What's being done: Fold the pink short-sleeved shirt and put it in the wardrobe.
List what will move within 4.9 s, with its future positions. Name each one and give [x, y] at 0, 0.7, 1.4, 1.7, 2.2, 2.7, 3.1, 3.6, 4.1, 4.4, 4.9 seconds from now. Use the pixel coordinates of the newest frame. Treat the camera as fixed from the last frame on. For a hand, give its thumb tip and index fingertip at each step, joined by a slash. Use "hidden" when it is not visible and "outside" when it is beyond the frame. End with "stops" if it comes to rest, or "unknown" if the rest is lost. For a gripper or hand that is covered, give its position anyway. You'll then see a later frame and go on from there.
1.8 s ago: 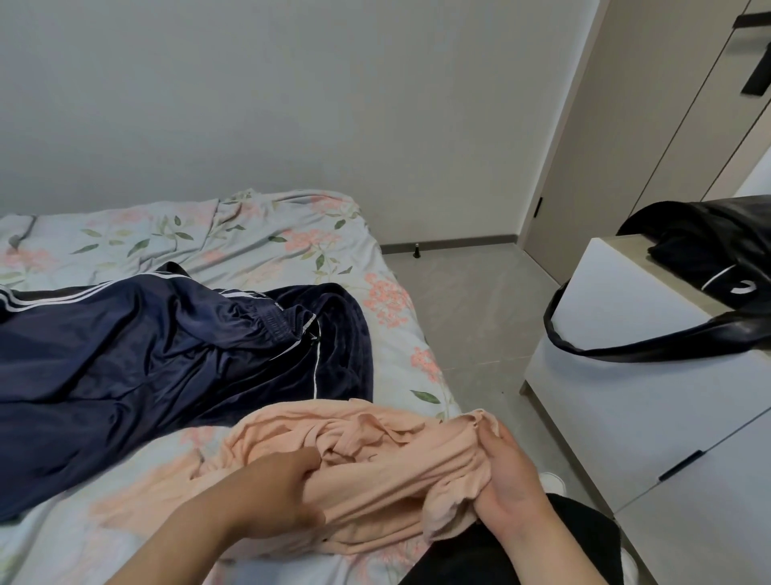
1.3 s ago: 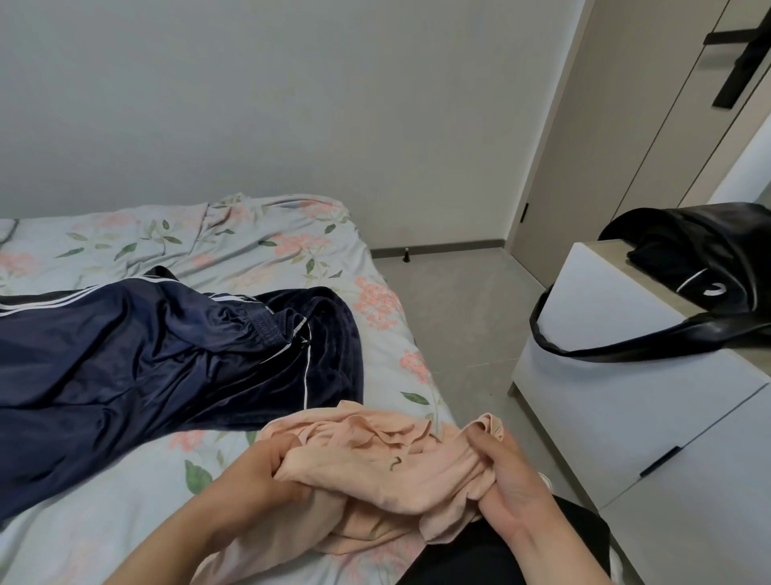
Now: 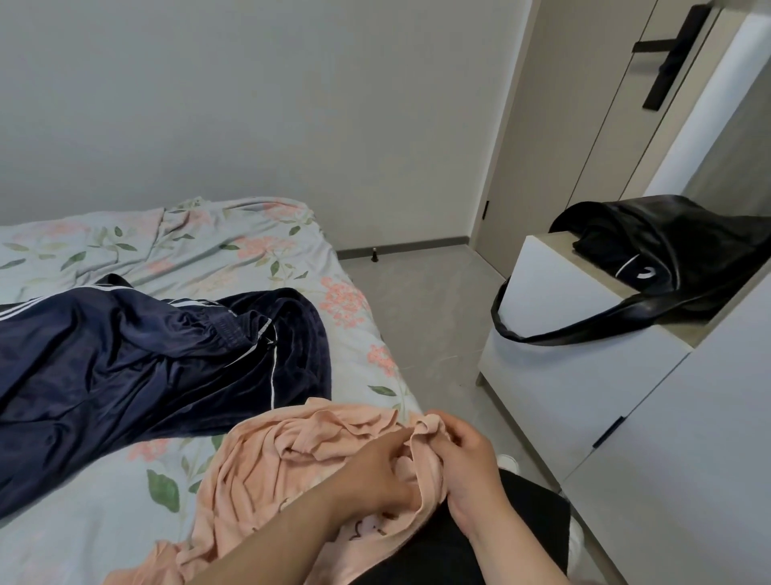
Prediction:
pink short-sleeved shirt: [301, 470] [347, 442] [461, 135] outside hidden [159, 220] [247, 397] [252, 398] [249, 414] [254, 424] [269, 402]
left hand: [420, 496]/[437, 445] [378, 294]/[369, 301] outside unknown
right hand: [420, 433]/[420, 420] [350, 439]/[372, 417] [724, 16]/outside unknown

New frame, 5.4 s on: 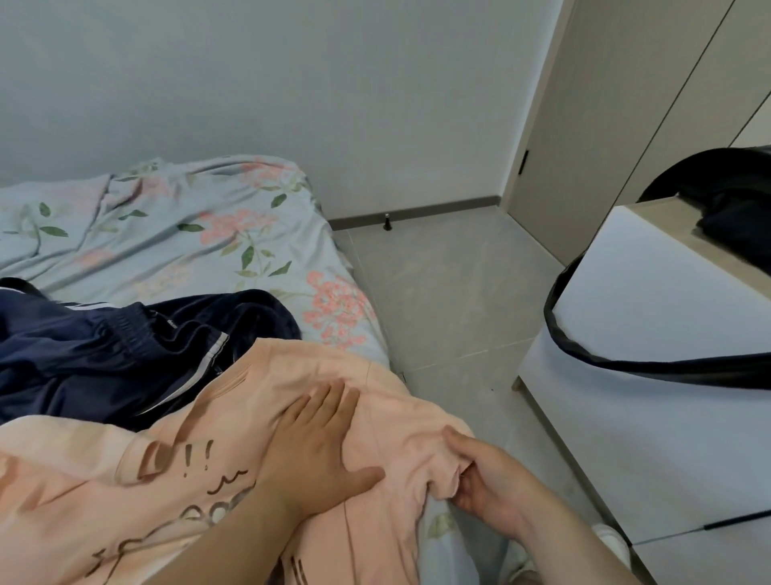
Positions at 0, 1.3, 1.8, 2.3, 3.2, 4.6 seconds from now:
pink short-sleeved shirt: [223, 495] [186, 536] [181, 557] [164, 584] outside [195, 480]
left hand: [379, 465]/[353, 378] outside outside outside outside [57, 332]/[42, 352]
right hand: [435, 434]/[422, 446] outside outside outside outside [298, 317]/[283, 329]

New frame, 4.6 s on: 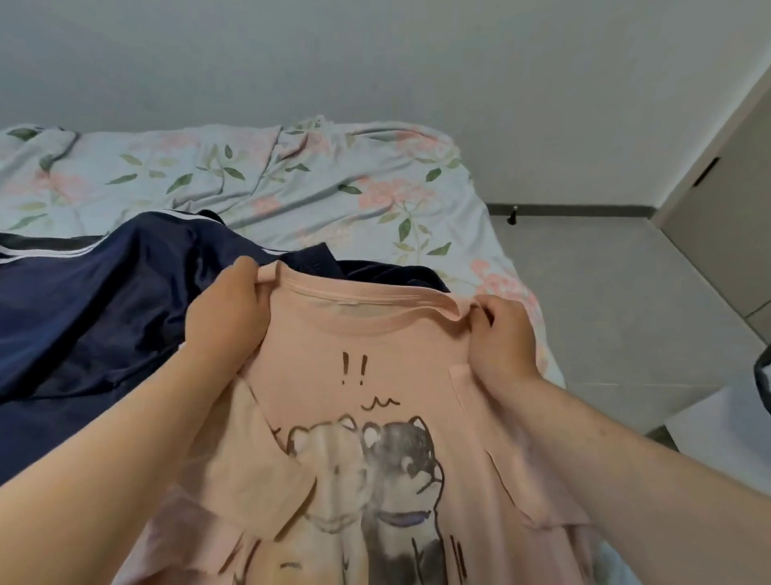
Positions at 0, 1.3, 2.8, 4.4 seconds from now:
pink short-sleeved shirt: [361, 452] hidden outside hidden

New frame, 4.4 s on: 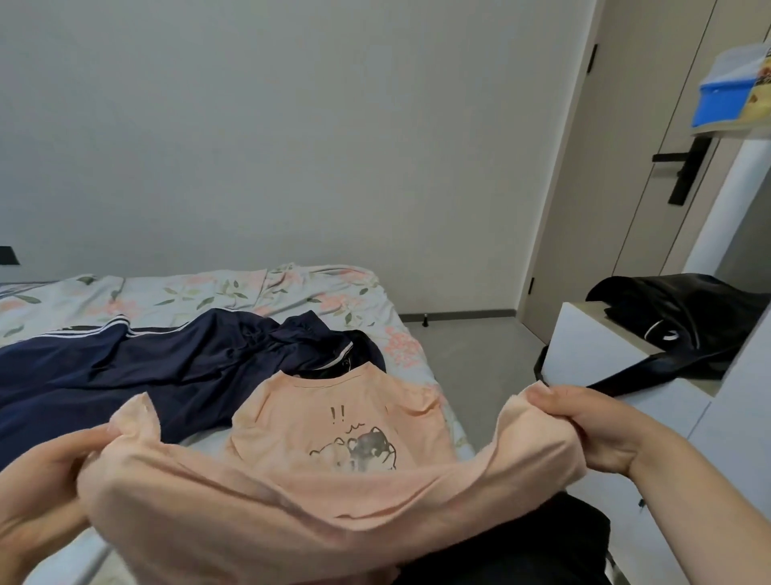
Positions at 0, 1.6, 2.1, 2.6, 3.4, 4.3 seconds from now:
pink short-sleeved shirt: [337, 482] [322, 451] [327, 364] [313, 315] [322, 434] [302, 439]
right hand: [524, 397]/[518, 418] [466, 472]/[447, 468] [485, 342]/[466, 342] [534, 233]/[520, 216] [439, 386]/[428, 379] [436, 465]/[445, 468]

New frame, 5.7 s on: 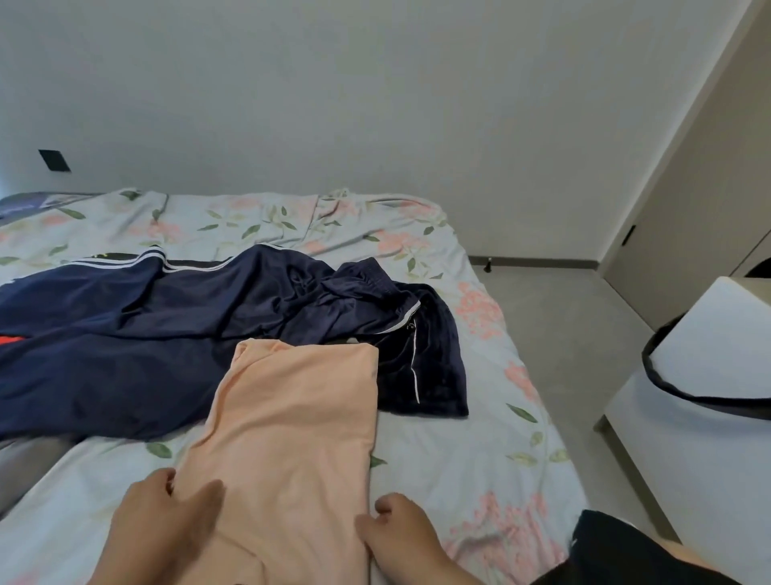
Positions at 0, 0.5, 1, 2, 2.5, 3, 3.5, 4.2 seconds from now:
pink short-sleeved shirt: [289, 458] [340, 476] [346, 577] outside [354, 574] [344, 565] [345, 571] [350, 574]
left hand: [215, 479]/[186, 498] [289, 572]/[270, 553] outside outside [287, 528]/[284, 545] [254, 571]/[248, 565] outside/[254, 567] [283, 551]/[268, 565]
right hand: [355, 516]/[366, 521] [428, 519]/[424, 514] [458, 582]/[440, 558] outside [440, 489]/[430, 505] [433, 583]/[422, 563] outside/[411, 582] [434, 549]/[444, 555]

